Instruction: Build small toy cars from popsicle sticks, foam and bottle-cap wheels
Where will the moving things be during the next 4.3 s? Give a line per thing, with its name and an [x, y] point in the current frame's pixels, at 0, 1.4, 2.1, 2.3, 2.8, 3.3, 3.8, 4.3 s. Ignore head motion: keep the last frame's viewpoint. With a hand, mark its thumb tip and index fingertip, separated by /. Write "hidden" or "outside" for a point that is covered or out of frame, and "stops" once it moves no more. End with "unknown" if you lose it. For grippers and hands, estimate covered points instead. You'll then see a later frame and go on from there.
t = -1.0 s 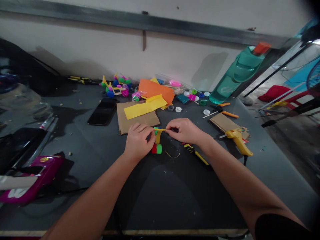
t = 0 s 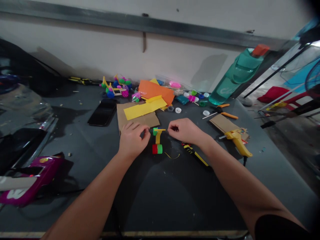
left hand: [147, 131]/[151, 130] [152, 140]/[155, 132] [152, 140]/[157, 132] stops
right hand: [169, 131]/[171, 134] [159, 138]/[161, 137] [159, 139]/[161, 138] [159, 139]/[161, 139] [158, 139]/[161, 138] [159, 138]/[161, 137] [159, 139]/[162, 140] [159, 138]/[162, 140]

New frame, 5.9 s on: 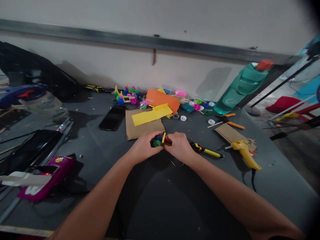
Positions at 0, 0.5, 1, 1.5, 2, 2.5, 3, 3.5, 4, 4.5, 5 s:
yellow toy scooter with red, green and blue bottle-cap wheels: [163, 141] [163, 145] [163, 148] [163, 148] [163, 148] [162, 147] [160, 148] [160, 147] [171, 132] [175, 122] [187, 121]
left hand: [162, 147]/[163, 134] [158, 141]/[160, 134] [159, 142]/[163, 134] [162, 141]/[162, 134] [162, 141]/[163, 139] [160, 140]/[164, 135] [153, 135]/[157, 131] [143, 126]/[145, 135] [151, 132]/[152, 128] [152, 134]/[154, 130] [153, 134]/[154, 130]
right hand: [165, 144]/[166, 143] [164, 144]/[165, 139] [171, 140]/[167, 138] [172, 136]/[168, 134] [167, 140]/[167, 140] [167, 139]/[164, 139] [167, 139]/[164, 136] [167, 140]/[163, 137] [181, 122]/[178, 123] [179, 113]/[177, 114] [194, 114]/[194, 116]

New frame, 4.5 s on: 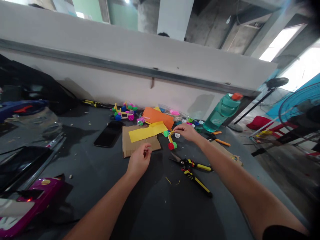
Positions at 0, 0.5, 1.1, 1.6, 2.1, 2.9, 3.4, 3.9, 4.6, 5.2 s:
yellow toy scooter with red, green and blue bottle-cap wheels: [170, 139] [182, 138] [184, 142] stops
left hand: [150, 151]/[151, 147] [150, 151]/[151, 147] [151, 151]/[153, 149] [161, 160]/[161, 164] [159, 159]/[161, 163] [161, 158]/[159, 164] [157, 156]/[155, 163] stops
right hand: [174, 131]/[173, 132] [188, 133]/[188, 134] [194, 136]/[193, 134] [167, 165]/[162, 159] [164, 168]/[161, 159] [162, 171]/[160, 166] [161, 170]/[158, 165] [160, 170]/[157, 165] [161, 172]/[158, 168] [179, 145]/[183, 141]

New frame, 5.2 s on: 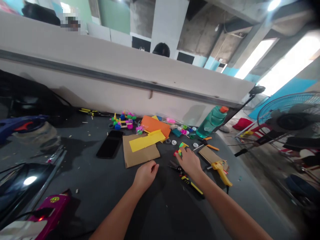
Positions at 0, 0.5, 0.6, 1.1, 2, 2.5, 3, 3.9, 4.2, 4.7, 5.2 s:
yellow toy scooter with red, green and blue bottle-cap wheels: [181, 149] [178, 155] [174, 161] [161, 169] [160, 170] [160, 168] [159, 168] [159, 166] stops
left hand: [157, 165]/[156, 171] [159, 163]/[158, 165] [160, 164]/[159, 159] [157, 173]/[159, 163] [156, 173]/[159, 165] [156, 170]/[158, 162] [157, 170]/[159, 163] [155, 169]/[156, 160] [155, 169]/[156, 162] [156, 169]/[158, 160] [155, 169]/[158, 159]
right hand: [178, 153]/[180, 150] [185, 163]/[181, 159] [184, 170]/[178, 167] [169, 175]/[165, 166] [160, 170]/[161, 170] [161, 171]/[161, 164] [162, 170]/[162, 168] [165, 170]/[165, 161] [164, 171]/[164, 163] [163, 170]/[163, 162] [161, 166]/[161, 165]

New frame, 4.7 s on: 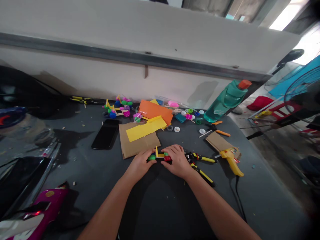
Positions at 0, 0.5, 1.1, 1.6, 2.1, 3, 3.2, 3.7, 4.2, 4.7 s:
left hand: [155, 160]/[157, 151] [154, 160]/[156, 150] [154, 159]/[158, 151] [154, 159]/[158, 151] [155, 158]/[157, 148] [155, 151]/[155, 151] stops

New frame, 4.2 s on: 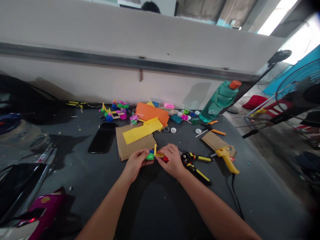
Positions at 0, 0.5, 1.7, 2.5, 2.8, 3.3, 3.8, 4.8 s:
yellow toy scooter with red, green and blue bottle-cap wheels: [157, 155] [155, 154] [158, 156] [159, 154] [158, 153] [155, 157] [155, 161] [157, 160]
left hand: [150, 151]/[151, 152] [151, 151]/[152, 153] [153, 154]/[154, 153] [156, 160]/[154, 151] [155, 159]/[154, 150] [155, 156]/[156, 151] [155, 155]/[157, 150] [154, 153]/[155, 147]
right hand: [157, 157]/[158, 154] [158, 157]/[157, 158] [158, 159]/[159, 160] [159, 157]/[160, 156] [159, 157]/[159, 155] [157, 160]/[155, 153] [156, 158]/[153, 161] [155, 156]/[152, 160]

